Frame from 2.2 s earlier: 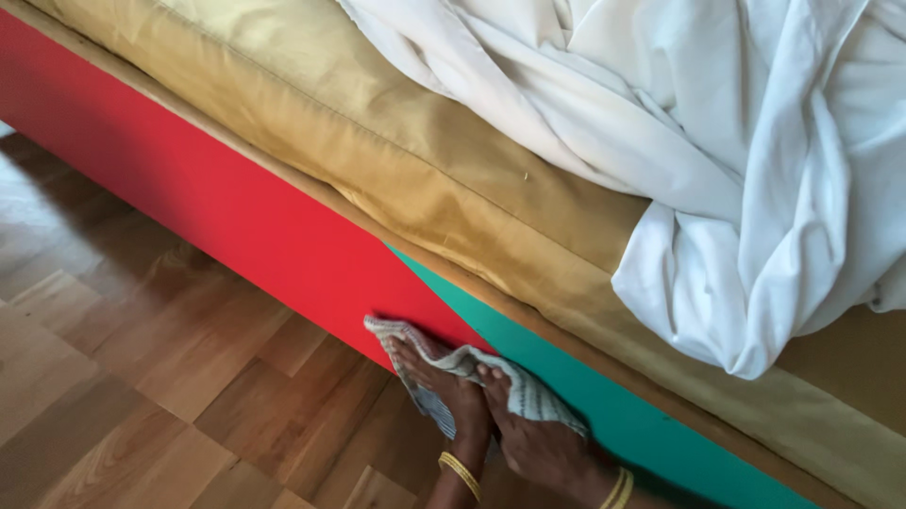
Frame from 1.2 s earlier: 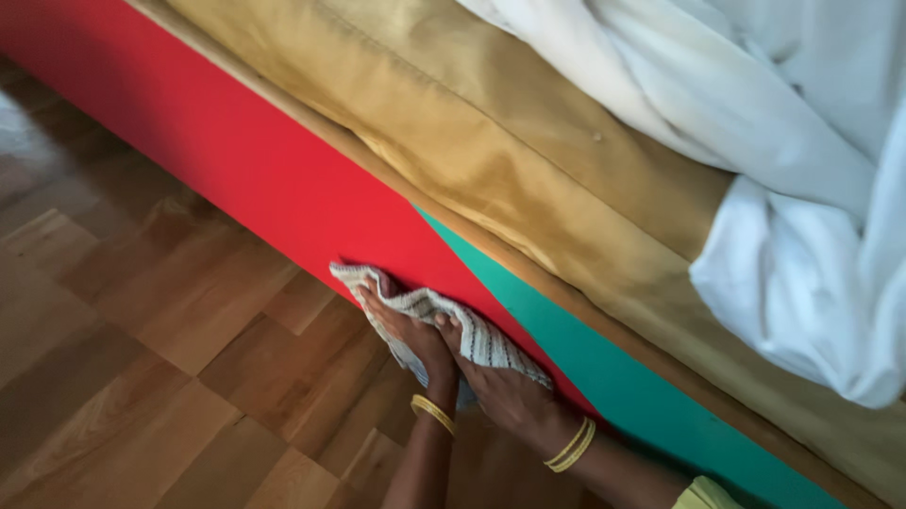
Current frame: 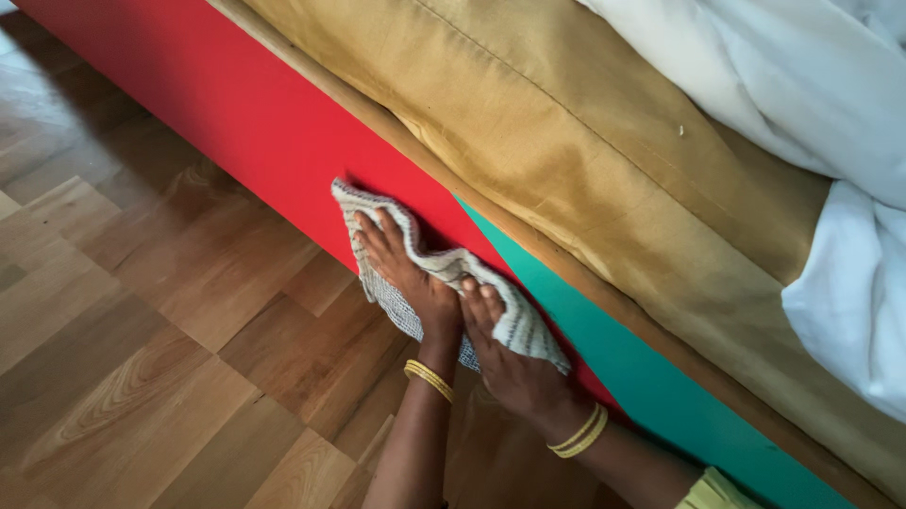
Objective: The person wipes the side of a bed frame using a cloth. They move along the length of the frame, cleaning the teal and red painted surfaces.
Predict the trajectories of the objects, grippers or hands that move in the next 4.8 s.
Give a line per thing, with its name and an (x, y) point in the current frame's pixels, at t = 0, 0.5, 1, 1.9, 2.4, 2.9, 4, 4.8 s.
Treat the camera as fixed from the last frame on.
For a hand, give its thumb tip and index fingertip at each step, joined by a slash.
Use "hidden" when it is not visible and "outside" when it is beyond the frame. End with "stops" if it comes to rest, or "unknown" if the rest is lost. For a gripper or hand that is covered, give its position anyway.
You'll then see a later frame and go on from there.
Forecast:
striped white-grey cloth: (442, 283) (456, 331) (493, 298) (453, 312) (489, 305) (478, 278) (437, 275) (420, 318)
left hand: (438, 251)/(377, 213) (449, 308)/(386, 289) (494, 288)/(428, 227) (424, 295)/(373, 262) (486, 285)/(419, 231) (473, 260)/(413, 211) (390, 256)/(400, 238) (431, 329)/(428, 322)
right hand: (487, 335)/(468, 290) (513, 382)/(485, 339) (513, 388)/(520, 337) (506, 379)/(478, 328) (517, 389)/(519, 337) (514, 342)/(509, 298) (481, 352)/(478, 315) (460, 354)/(447, 303)

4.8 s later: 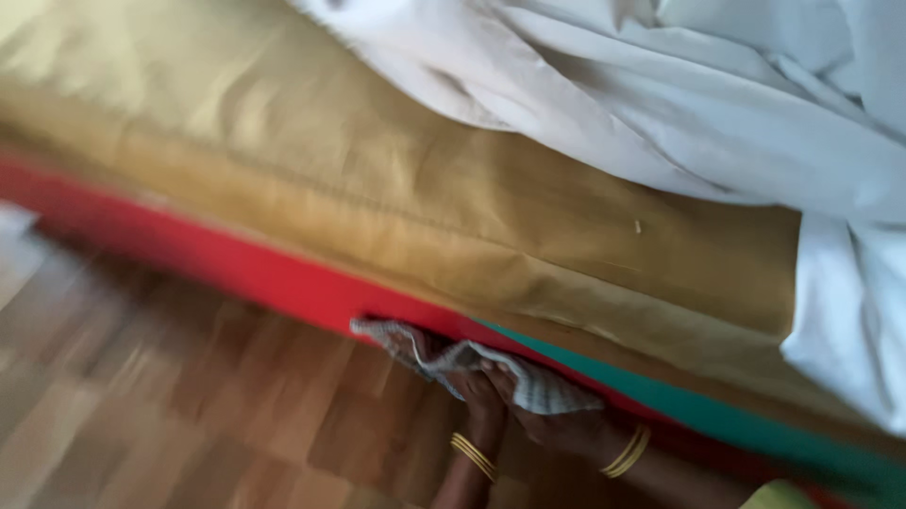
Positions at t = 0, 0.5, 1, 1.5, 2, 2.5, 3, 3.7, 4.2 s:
striped white-grey cloth: (467, 365) (489, 402) (425, 343) (421, 352) (380, 330) (350, 338) (361, 309) (277, 298) (352, 318)
left hand: (475, 363)/(469, 356) (501, 394)/(473, 368) (409, 344)/(350, 302) (413, 346)/(344, 313) (378, 329)/(313, 287) (336, 319)/(282, 309) (376, 308)/(324, 268) (247, 280)/(208, 269) (330, 293)/(287, 291)
right hand: (518, 396)/(493, 359) (557, 426)/(534, 391) (458, 384)/(428, 349) (459, 386)/(426, 360) (427, 360)/(397, 333) (386, 364)/(361, 332) (401, 347)/(426, 311) (309, 319)/(276, 288) (401, 350)/(396, 320)

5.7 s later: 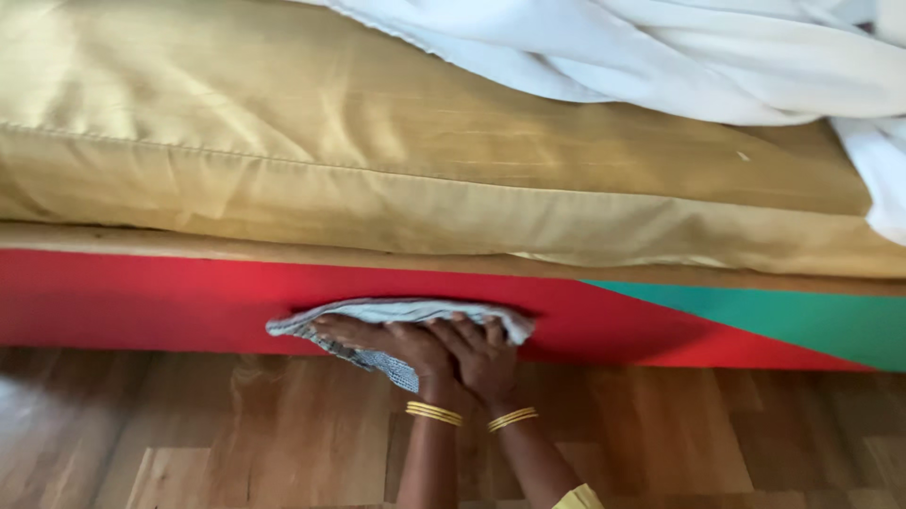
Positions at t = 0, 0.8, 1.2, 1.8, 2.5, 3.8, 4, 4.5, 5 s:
striped white-grey cloth: (399, 328) (320, 317) (350, 334) (400, 299) (301, 325) (269, 301) (293, 314) (452, 326) (432, 306)
left hand: (391, 321)/(321, 320) (305, 301)/(223, 292) (332, 318)/(263, 323) (411, 287)/(333, 263) (271, 317)/(214, 313) (239, 282)/(132, 291) (267, 298)/(180, 312) (474, 312)/(377, 311) (457, 299)/(369, 274)
right hand: (445, 341)/(435, 318) (362, 325)/(343, 300) (388, 337)/(364, 322) (444, 317)/(461, 281) (350, 327)/(320, 307) (340, 335)/(307, 303) (364, 337)/(329, 317) (473, 360)/(484, 308) (463, 330)/(480, 293)

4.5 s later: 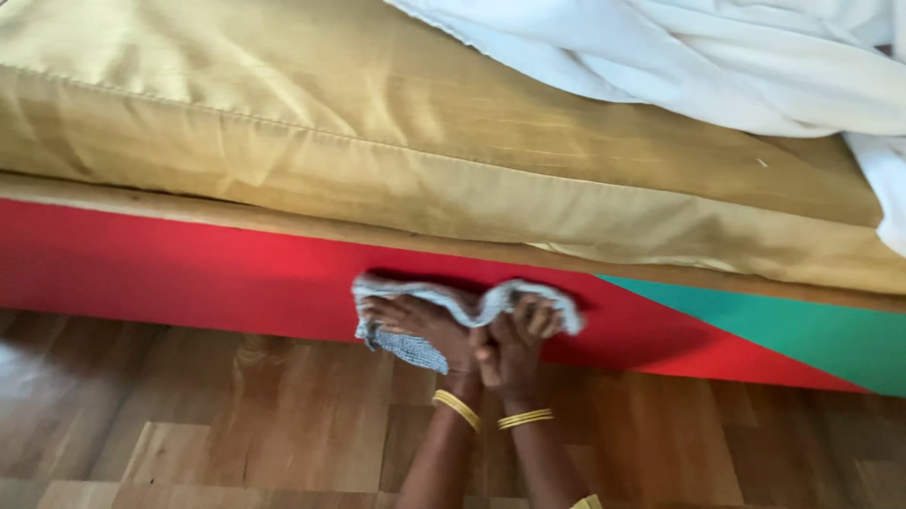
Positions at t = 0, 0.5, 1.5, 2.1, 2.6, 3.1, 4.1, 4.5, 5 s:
striped white-grey cloth: (460, 314) (444, 288) (381, 314) (364, 266) (297, 295) (389, 323) (221, 258) (241, 237) (266, 250)
left hand: (483, 301)/(388, 293) (470, 283)/(386, 250) (398, 301)/(331, 326) (369, 240)/(248, 231) (264, 274)/(195, 285) (372, 303)/(310, 322) (196, 247)/(163, 227) (202, 214)/(185, 214) (192, 215)/(156, 200)
right hand: (479, 349)/(492, 299) (473, 314)/(490, 281) (392, 341)/(384, 311) (418, 303)/(431, 257) (354, 313)/(319, 296) (426, 345)/(427, 318) (279, 316)/(263, 275) (274, 287)/(255, 244) (277, 290)/(257, 246)

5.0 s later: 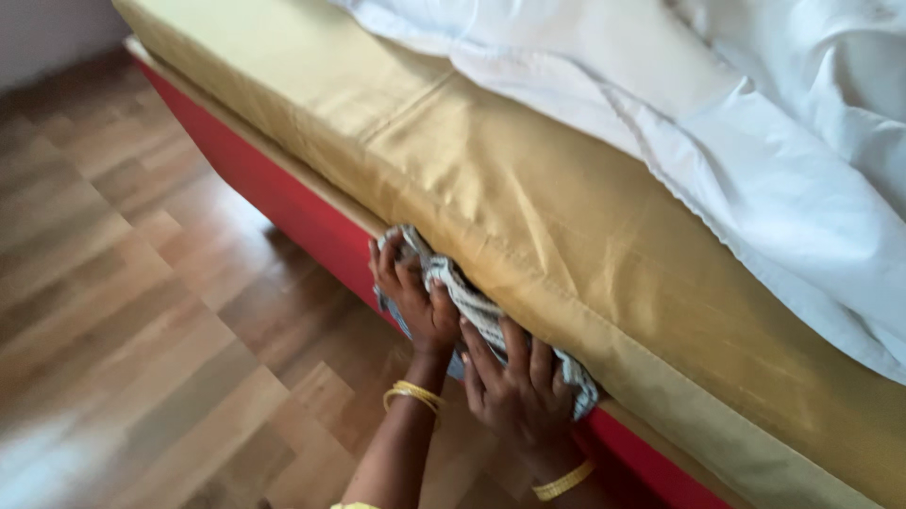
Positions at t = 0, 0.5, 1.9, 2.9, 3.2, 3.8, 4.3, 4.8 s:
striped white-grey cloth: (474, 318) (458, 322) (379, 301) (382, 297) (394, 313) (436, 344) (390, 299) (384, 302)
left hand: (437, 275)/(421, 255) (448, 306)/(407, 266) (369, 289)/(344, 277) (397, 290)/(359, 245) (413, 300)/(396, 281) (459, 341)/(423, 327) (408, 292)/(351, 253) (384, 285)/(347, 271)
right hand: (470, 354)/(470, 317) (461, 348)/(472, 343) (402, 345)/(388, 307) (409, 334)/(408, 299) (400, 335)/(382, 304) (459, 379)/(436, 342) (417, 326)/(424, 296) (402, 328)/(399, 302)

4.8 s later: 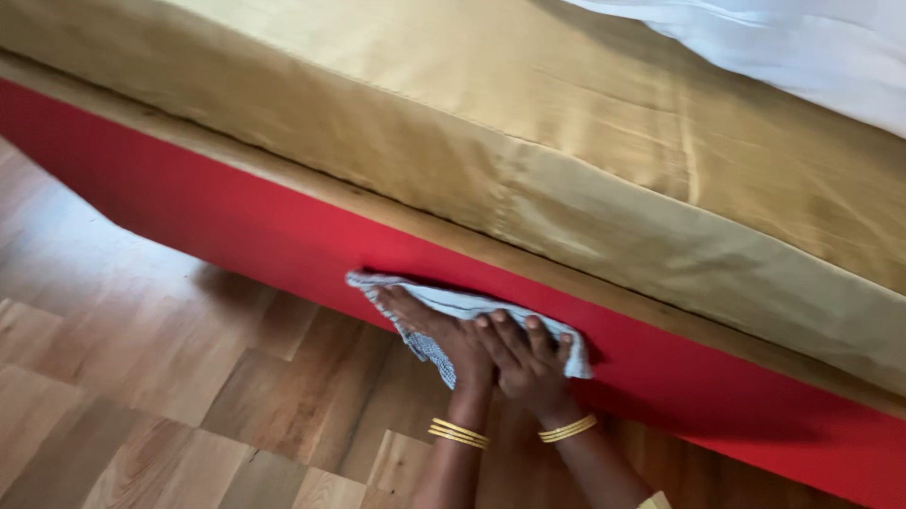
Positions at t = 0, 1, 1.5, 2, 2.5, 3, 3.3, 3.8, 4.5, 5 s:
striped white-grey cloth: (464, 320) (497, 320) (464, 350) (560, 366) (540, 340) (468, 318) (475, 328) (584, 351) (483, 323) (476, 335)
left hand: (470, 299)/(390, 290) (493, 310)/(411, 296) (447, 341)/(444, 327) (560, 361)/(519, 341) (568, 348)/(483, 286) (483, 306)/(386, 295) (488, 329)/(446, 311) (610, 368)/(526, 316) (497, 317)/(405, 286) (474, 335)/(461, 319)
right hand: (488, 343)/(485, 314) (520, 342)/(527, 317) (481, 361)/(470, 337) (555, 379)/(572, 355) (552, 348)/(598, 327) (480, 335)/(471, 311) (499, 355)/(485, 328) (600, 356)/(656, 340) (491, 332)/(499, 308) (493, 359)/(484, 336)

